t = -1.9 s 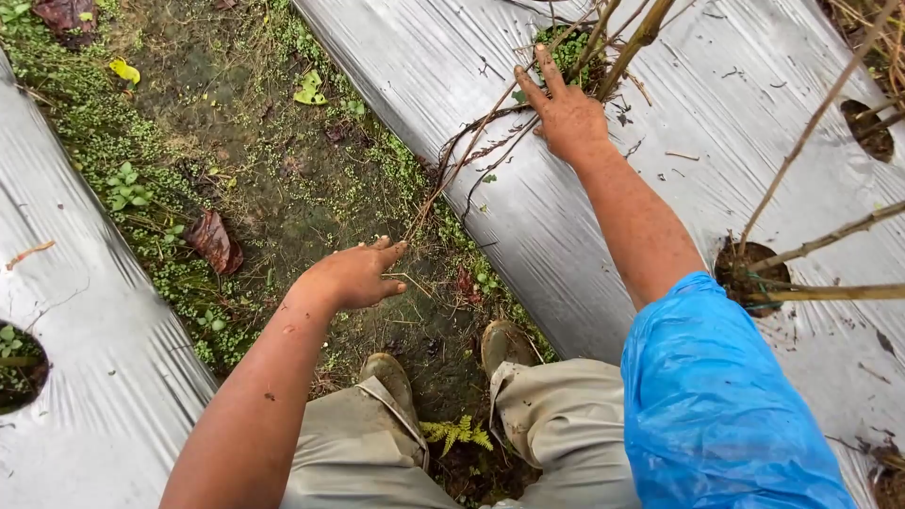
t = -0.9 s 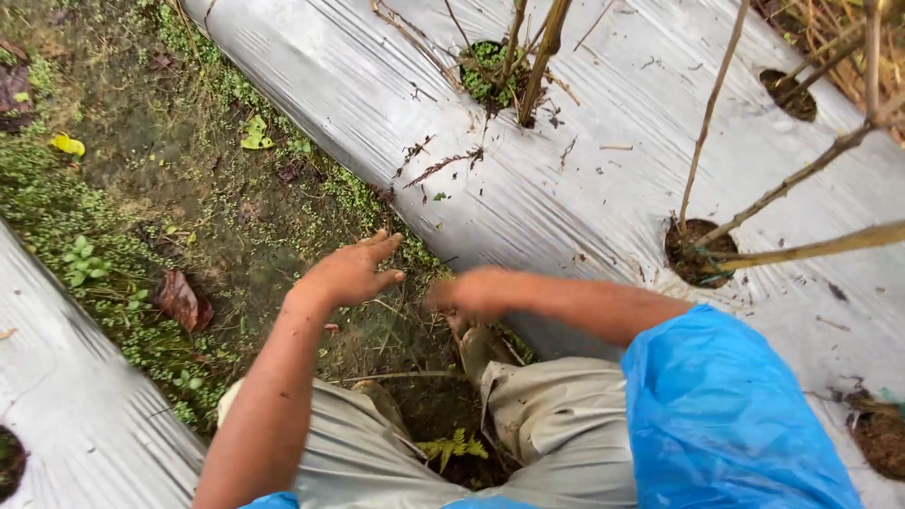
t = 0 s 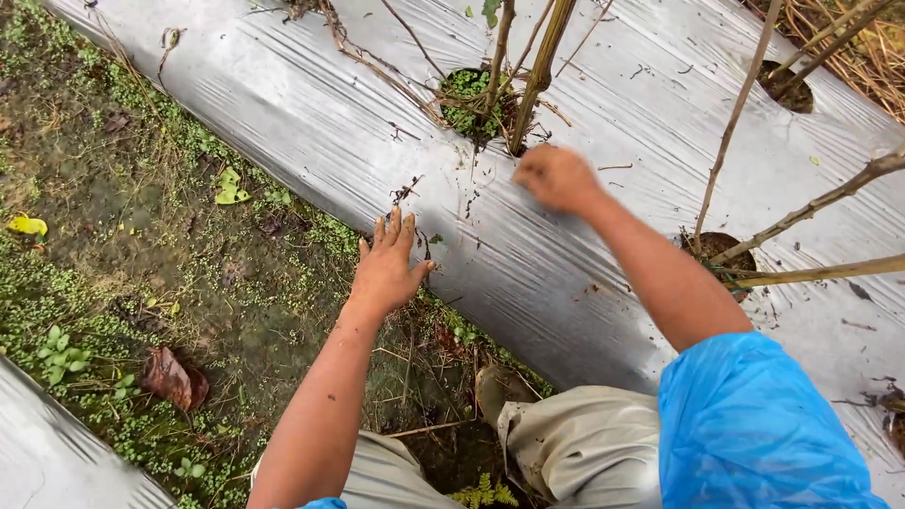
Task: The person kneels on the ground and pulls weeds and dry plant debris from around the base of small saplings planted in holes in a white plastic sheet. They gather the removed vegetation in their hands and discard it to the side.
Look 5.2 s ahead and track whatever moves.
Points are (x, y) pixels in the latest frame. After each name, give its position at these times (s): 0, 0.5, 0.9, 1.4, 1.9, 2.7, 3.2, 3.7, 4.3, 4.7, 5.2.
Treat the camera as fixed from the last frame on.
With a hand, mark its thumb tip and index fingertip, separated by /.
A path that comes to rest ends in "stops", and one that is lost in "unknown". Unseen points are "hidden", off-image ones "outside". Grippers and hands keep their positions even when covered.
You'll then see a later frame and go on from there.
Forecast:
small green weed clump: (488, 110) (493, 105) (492, 106) (491, 104) (491, 106) (491, 105) (559, 191) (397, 455) hidden hidden hidden
long dry vine with weeds: (400, 85) (400, 85) (400, 85) (400, 85) (400, 85) (400, 85) (400, 85) (400, 85) (400, 85) (379, 64) (408, 54)
left hand: (435, 261)/(412, 220) (487, 261)/(465, 195) (488, 257)/(466, 193) (487, 257)/(466, 192) (488, 257)/(467, 193) (486, 257)/(465, 194) (460, 261)/(453, 225) (434, 251)/(422, 229) (502, 131)/(471, 120) (428, 88)/(433, 91) (466, 112)/(487, 94)
right hand: (514, 180)/(520, 174) (500, 105)/(527, 92) (510, 101)/(503, 110) (506, 124)/(499, 80) (497, 101)/(501, 109) (502, 100)/(499, 101) (563, 195)/(558, 193) (516, 219)/(513, 203) (510, 203)/(515, 180) stops

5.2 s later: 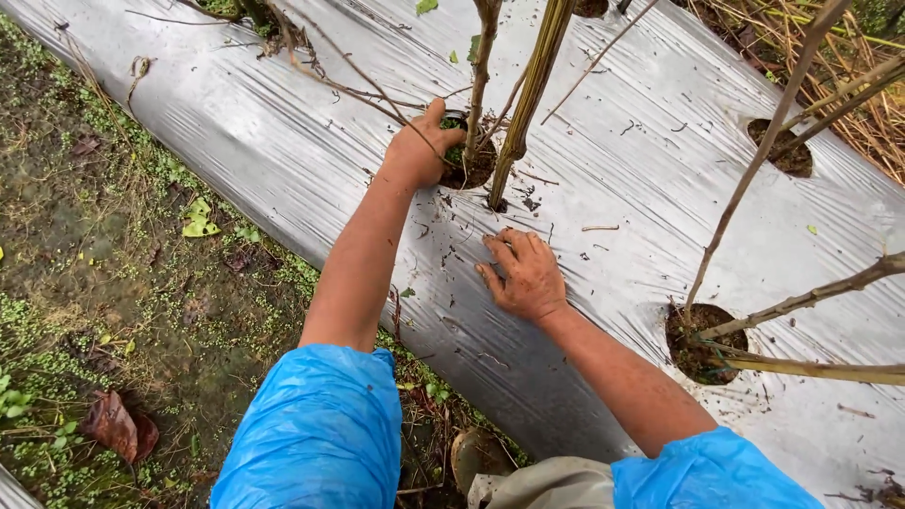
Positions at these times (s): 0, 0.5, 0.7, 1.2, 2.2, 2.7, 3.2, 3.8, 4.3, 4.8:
long dry vine with weeds: (379, 98) (349, 118) (339, 124) (370, 95) (351, 118) (341, 121) (350, 125) (376, 98) (382, 95) (355, 110)
left hand: (440, 159)/(462, 141) (417, 141)/(427, 130) (417, 152)/(427, 133) (446, 133)/(447, 130) (427, 153)/(428, 151) (420, 146)/(424, 140) (427, 161)/(428, 162) (440, 150)/(448, 143) (464, 157)/(463, 154) (433, 122)/(438, 114)

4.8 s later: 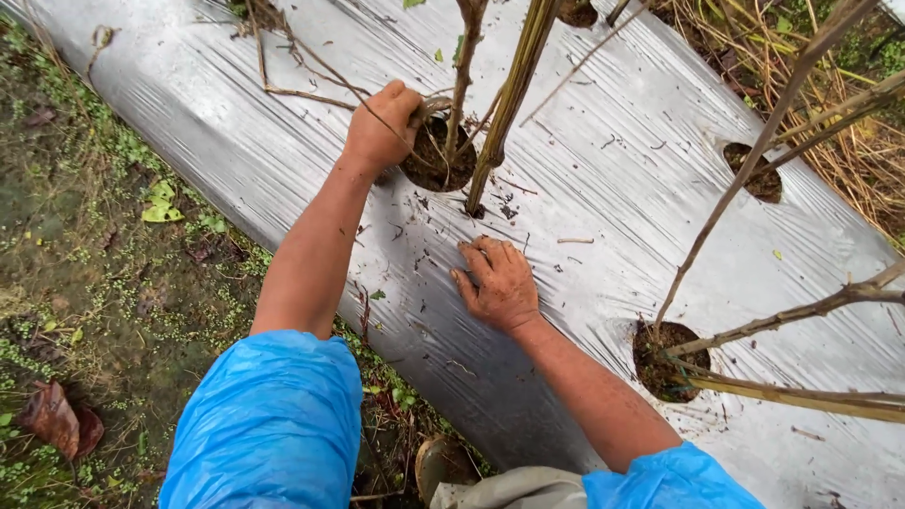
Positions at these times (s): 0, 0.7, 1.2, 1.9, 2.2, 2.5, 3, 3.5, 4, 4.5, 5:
long dry vine with weeds: (332, 102) (343, 95) (343, 102) (337, 103) (358, 91) (350, 85) (332, 108) (340, 100) (319, 121) (344, 103) (329, 117)
left hand: (412, 120)/(418, 113) (447, 137)/(422, 143) (420, 129)/(427, 122) (429, 120)/(423, 109) (443, 148)/(442, 142) (441, 128)/(438, 122) (430, 138)/(437, 137) (431, 129)/(435, 134) (409, 148)/(416, 142) (438, 133)/(444, 135) (424, 138)/(425, 135)

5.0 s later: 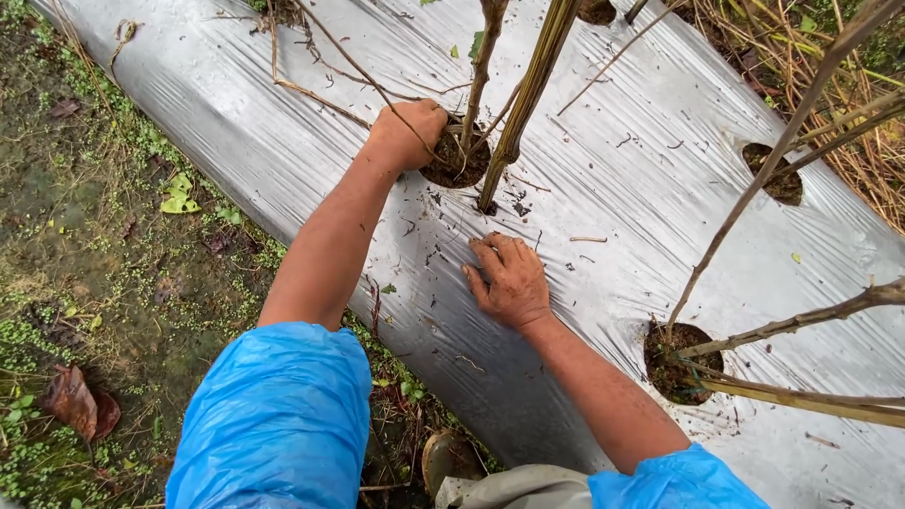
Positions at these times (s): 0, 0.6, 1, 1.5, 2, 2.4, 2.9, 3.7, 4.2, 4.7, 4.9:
long dry vine with weeds: (342, 112) (332, 120) (226, 280) (206, 422) (214, 430) stops
dry branched sapling: (792, 325) (792, 325) (792, 325) (792, 325) (792, 325) (792, 325) (792, 325) (792, 325) (792, 325) (720, 294) (738, 310)
left hand: (436, 134)/(436, 131) (417, 150)/(416, 148) (280, 382)/(276, 381) outside/(247, 495) outside outside outside outside outside outside outside
right hand: (467, 266)/(471, 243) (465, 266)/(473, 246) (514, 209)/(519, 191) (454, 308)/(453, 305) (327, 267)/(333, 207) (405, 459)/(388, 434) (457, 476)/(434, 475) (619, 394)/(643, 380) (665, 363)/(743, 343) (546, 358)/(568, 348) (586, 351)/(590, 362)

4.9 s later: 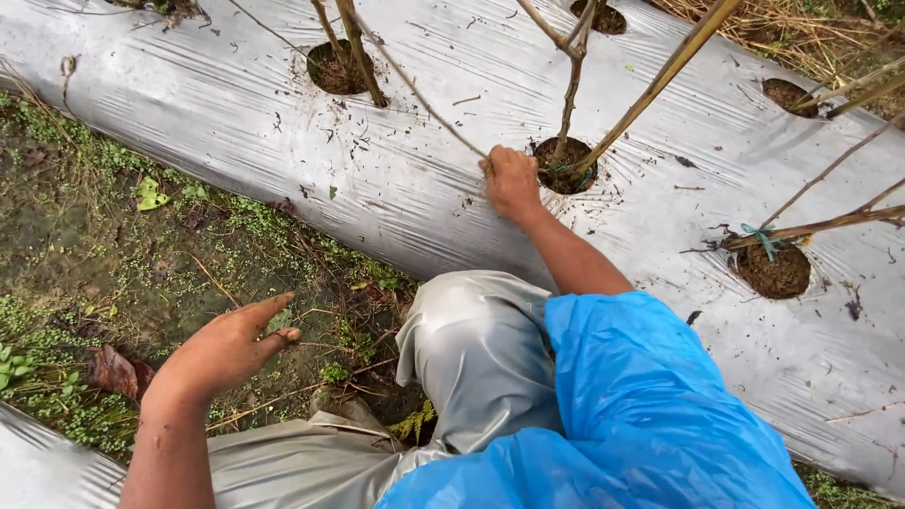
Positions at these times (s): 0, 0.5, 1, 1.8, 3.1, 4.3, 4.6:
dry branched sapling: (571, 91) (608, 93) (634, 99) (570, 72) (543, 90) (584, 90) (588, 38)
yellowish bamboo stake: (658, 85) (658, 85) (658, 85) (658, 85) (658, 85) (664, 67) (660, 19)
left hand: (297, 330)/(294, 289) (291, 347)/(286, 306) (295, 347)/(293, 302) (559, 109)/(453, 54) (569, 21)/(571, 44) (612, 27)/(615, 50) outside
right hand: (480, 159)/(489, 170) (559, 140)/(550, 169) (553, 142)/(557, 157) (569, 133)/(575, 120) (552, 174)/(565, 170) (565, 171)/(575, 179) (588, 134)/(586, 137)

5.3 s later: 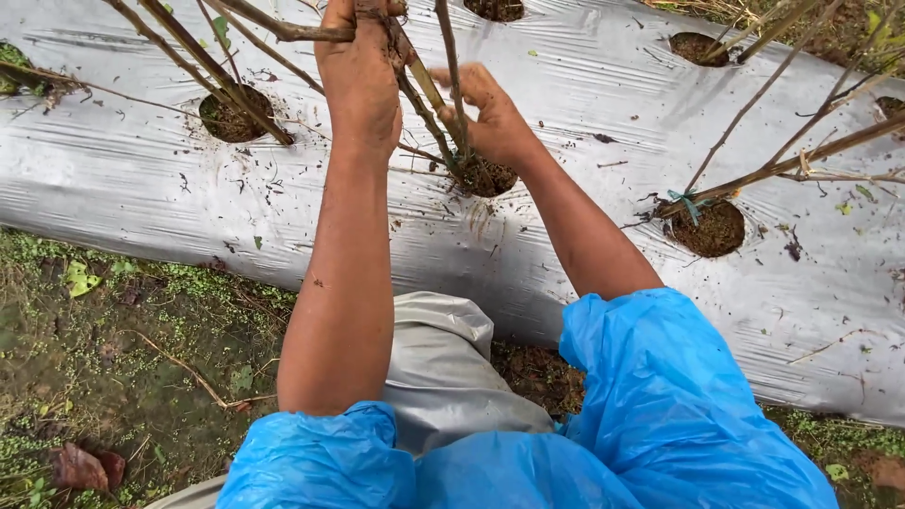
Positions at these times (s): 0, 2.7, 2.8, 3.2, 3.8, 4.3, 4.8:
dry branched sapling: (407, 88) (393, 121) (389, 119) (394, 129) (353, 202) (381, 203) (549, 241)
yellowish bamboo stake: (417, 68) hidden hidden (542, 77) (559, 59) stops
left hand: outside (336, 39)/(318, 39) (327, 34)/(305, 33) (329, 32)/(349, 47) (227, 87)/(274, 111) (336, 104)/(355, 124) (545, 99)/(548, 117)

